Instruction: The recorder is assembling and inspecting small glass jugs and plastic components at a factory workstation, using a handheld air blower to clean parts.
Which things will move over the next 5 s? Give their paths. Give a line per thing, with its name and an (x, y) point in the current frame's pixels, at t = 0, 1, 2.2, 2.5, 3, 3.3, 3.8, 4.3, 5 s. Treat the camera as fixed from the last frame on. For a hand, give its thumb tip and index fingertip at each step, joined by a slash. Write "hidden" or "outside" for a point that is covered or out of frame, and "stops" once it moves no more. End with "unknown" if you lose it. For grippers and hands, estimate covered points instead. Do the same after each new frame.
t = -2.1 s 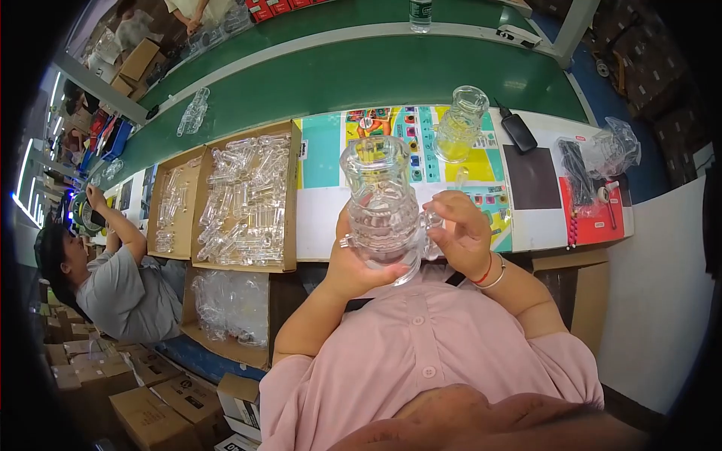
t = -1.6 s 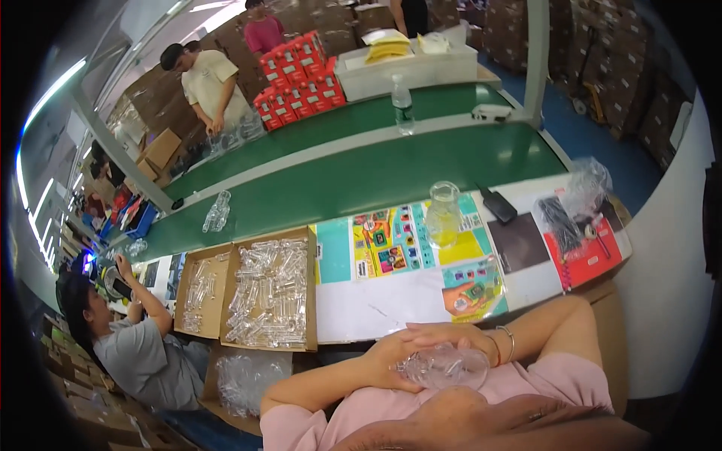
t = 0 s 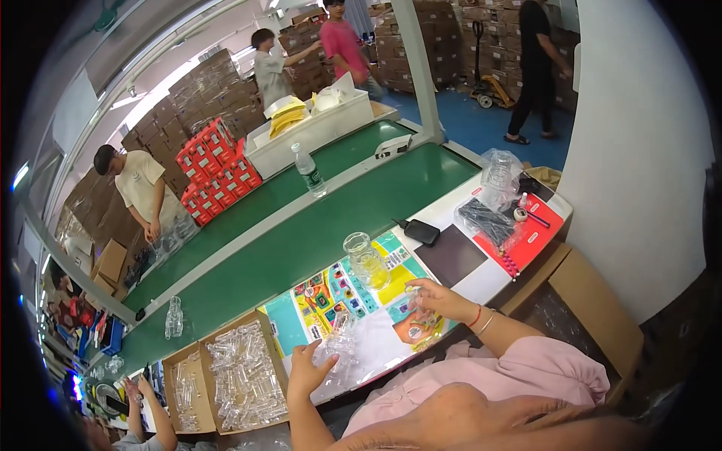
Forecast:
clear glass jug: (337, 353) (336, 347) (383, 378) (408, 404) (323, 347) (346, 353) (332, 371) (337, 391) (281, 294)
small clear glass arm piece: hidden (328, 373) hidden hidden (342, 390) hidden hidden hidden hidden
small clear glass arm piece: (414, 300) (395, 325) hidden hidden (357, 333) (336, 322) (347, 340) hidden hidden
left hand: (338, 360)/(314, 342) (344, 385)/(310, 339) (401, 407)/(378, 367) (423, 429)/(416, 398) (358, 373)/(318, 343) (356, 374)/(343, 363) (361, 395)/(340, 363) (388, 408)/(367, 377) (279, 376)/(252, 362)
right hand: (418, 300)/(407, 286) (403, 305)/(375, 306) (409, 346)/(363, 347) (446, 387)/(400, 396) (372, 314)/(352, 308) (373, 335)/(356, 324) (373, 346)/(350, 344) (363, 356)/(350, 377) (315, 284)/(312, 291)

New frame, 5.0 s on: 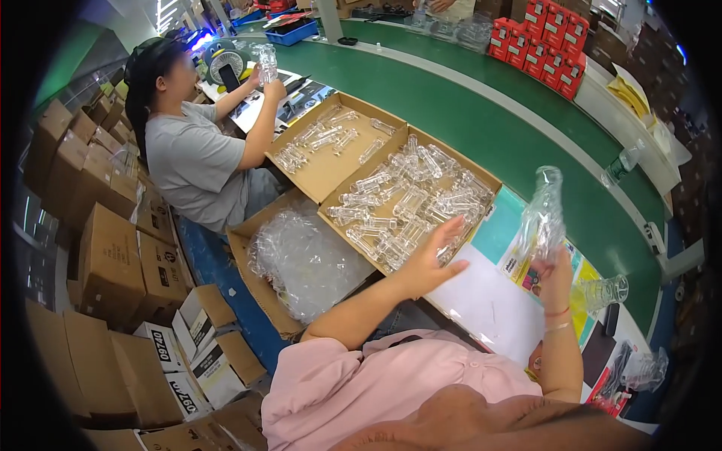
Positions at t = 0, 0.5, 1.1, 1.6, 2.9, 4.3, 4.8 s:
clear glass jug: (544, 216) (570, 186) stops
black squeeze bottle with nozzle: (611, 318) (611, 318) (611, 318) (609, 312) (613, 350) (603, 363) (598, 357)
small clear glass arm piece: hidden hidden hidden (467, 222) (492, 297) (505, 310) (500, 304)
left hand: (465, 264)/(459, 220) (360, 157)/(346, 146) (340, 134)/(336, 128) (458, 215)/(464, 197) (480, 306)/(482, 295) (491, 312)/(494, 296) (477, 298)/(489, 288)
right hand: (561, 245)/(548, 241) (564, 223)/(576, 217) (601, 337)/(614, 334) (601, 318)/(609, 323) (615, 365)/(613, 350) (615, 368)/(612, 360) (614, 353)/(609, 347)

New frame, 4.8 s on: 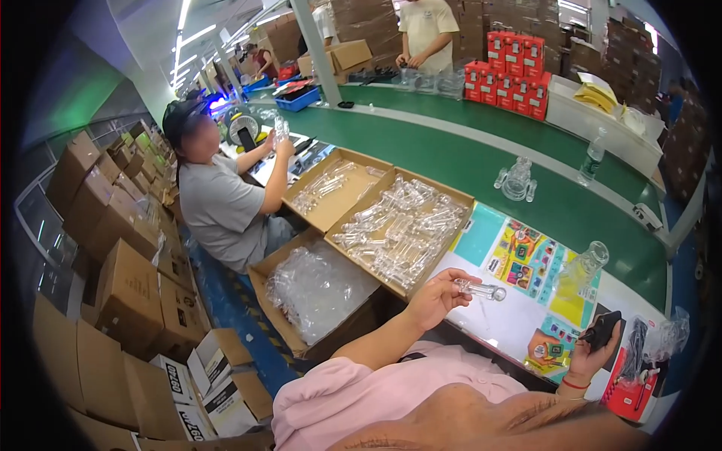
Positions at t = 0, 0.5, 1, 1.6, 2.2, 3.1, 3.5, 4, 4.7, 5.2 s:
black squeeze bottle with nozzle: (602, 330) (598, 320) (553, 290) (532, 318) (534, 316) (505, 349) (517, 347) (499, 355) (530, 339) (564, 296)
small clear glass arm piece: (479, 290) (479, 286) (477, 291) (483, 305) (479, 307) (465, 309) (459, 321) (465, 322) (465, 303) (502, 262)
left hand: (456, 287)/(466, 277) (456, 294)/(463, 279) (463, 303)/(459, 281) (466, 320)/(467, 295) (467, 321)/(469, 298) (461, 314)/(470, 292) (461, 321)/(459, 296) (463, 318)/(458, 294) (467, 308)/(462, 291) (502, 274)/(504, 248)
right hand: (619, 322)/(612, 317) (612, 309)/(603, 303) (576, 286)/(567, 265) (536, 325)/(551, 295) (538, 319)/(551, 295) (494, 372)/(518, 348) (497, 377)/(529, 345) (501, 366)/(509, 360) (515, 369)/(547, 336) (584, 290)/(574, 284)

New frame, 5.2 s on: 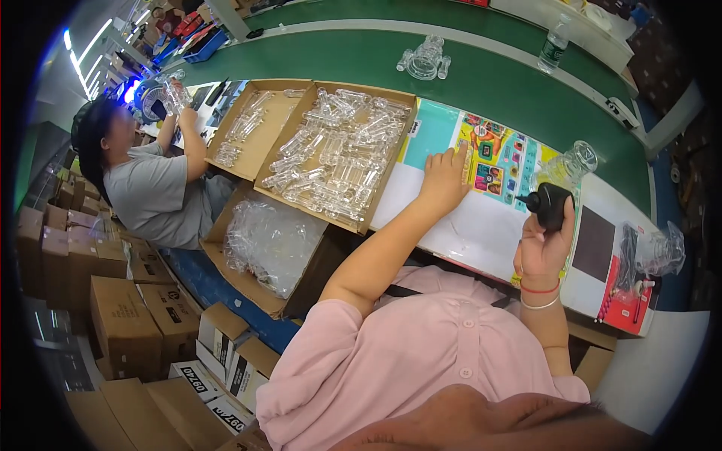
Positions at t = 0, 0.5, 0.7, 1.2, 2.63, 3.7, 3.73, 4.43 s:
black squeeze bottle with nozzle: (549, 206) (546, 205) (547, 209) (563, 242) (553, 291) (520, 324) (520, 325) (580, 220)
small clear glass arm piece: (465, 161) (491, 180) stops
small clear glass arm piece: hidden hidden (375, 129) (484, 212) (481, 222) (478, 248) (479, 248) (485, 233)
left hand: (468, 179)/(464, 148) (370, 139)/(364, 124) (372, 139)/(365, 126) (464, 235)/(460, 207) (465, 246)/(476, 228) (469, 259)/(463, 225) (470, 259)/(463, 224) (474, 241)/(466, 211)
right hand: (573, 201)/(560, 193) (568, 199)/(558, 193) (567, 201)/(556, 196) (586, 247)/(575, 212) (536, 303)/(574, 272) (518, 327)/(536, 332) (518, 328)/(535, 332) (608, 225)/(601, 198)

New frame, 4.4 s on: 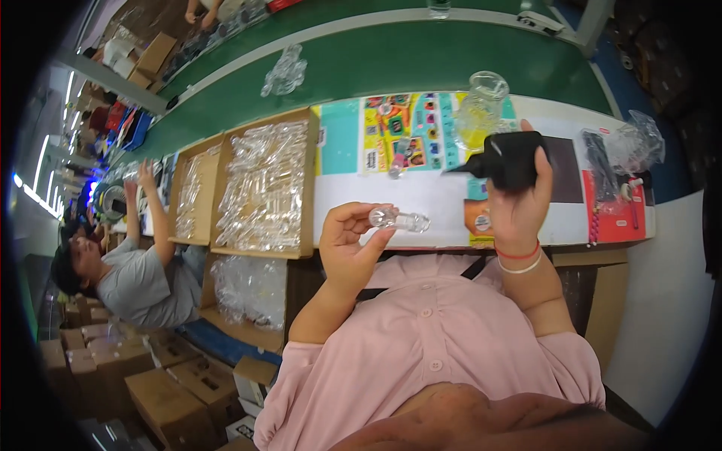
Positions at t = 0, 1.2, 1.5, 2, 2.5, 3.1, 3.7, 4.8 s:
clear glass jug: (479, 108) (479, 108) (479, 108) (479, 108) (448, 150) (428, 183) (411, 189) (391, 299)
black squeeze bottle with nozzle: (508, 160) (545, 125) stops
small clear glass arm piece: (399, 220) (489, 200) (482, 197) (486, 206) (523, 201) (483, 218) (457, 221) hidden
left hand: (392, 232)/(369, 207) (481, 155)/(473, 148) (474, 155)/(476, 148) (486, 142)/(459, 97) (450, 186)/(430, 137) (442, 233)/(408, 170) (427, 246)/(391, 181) (403, 333)/(429, 268)
right hand: (545, 151)/(527, 125) (504, 170)/(501, 161) (510, 169)/(504, 160) (492, 211)/(481, 201) (544, 188)/(527, 157) (497, 221)/(488, 182) (471, 227)/(461, 192) (446, 274)/(395, 278)

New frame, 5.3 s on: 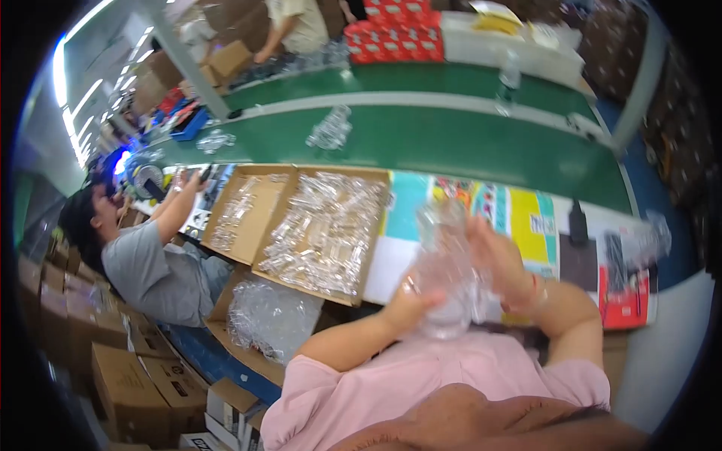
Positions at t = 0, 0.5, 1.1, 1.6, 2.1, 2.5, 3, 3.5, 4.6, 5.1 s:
clear glass jug: (444, 268) (427, 307) (412, 268) (414, 279) (412, 269) (423, 267) (436, 276) (480, 381) (499, 138) (506, 142)
small clear glass arm piece: (469, 235) (469, 235) (469, 235) (469, 235) (457, 231) (470, 277) (479, 288) hidden hidden (523, 140)
small clear glass arm piece: (485, 295) (455, 265) (429, 239) (417, 278) (406, 309) (411, 312) (416, 320) hidden hidden (490, 152)
left hand: (444, 295)/(447, 254) (440, 320)/(421, 258) (425, 321)/(394, 259) (393, 289)/(403, 254) (412, 282)/(397, 253) (417, 281)/(410, 251) (434, 302)/(425, 261) (449, 375)/(472, 345) (456, 280)/(460, 266) (474, 315)/(484, 287)
right hand: (471, 224)/(445, 227) (468, 275)/(463, 255) (439, 320)/(446, 264) (450, 285)/(445, 259) (454, 239)/(459, 212) (474, 262)/(456, 251) (480, 291)/(473, 267) (500, 377)/(462, 361) (497, 147)/(516, 139) (309, 366)/(310, 344)

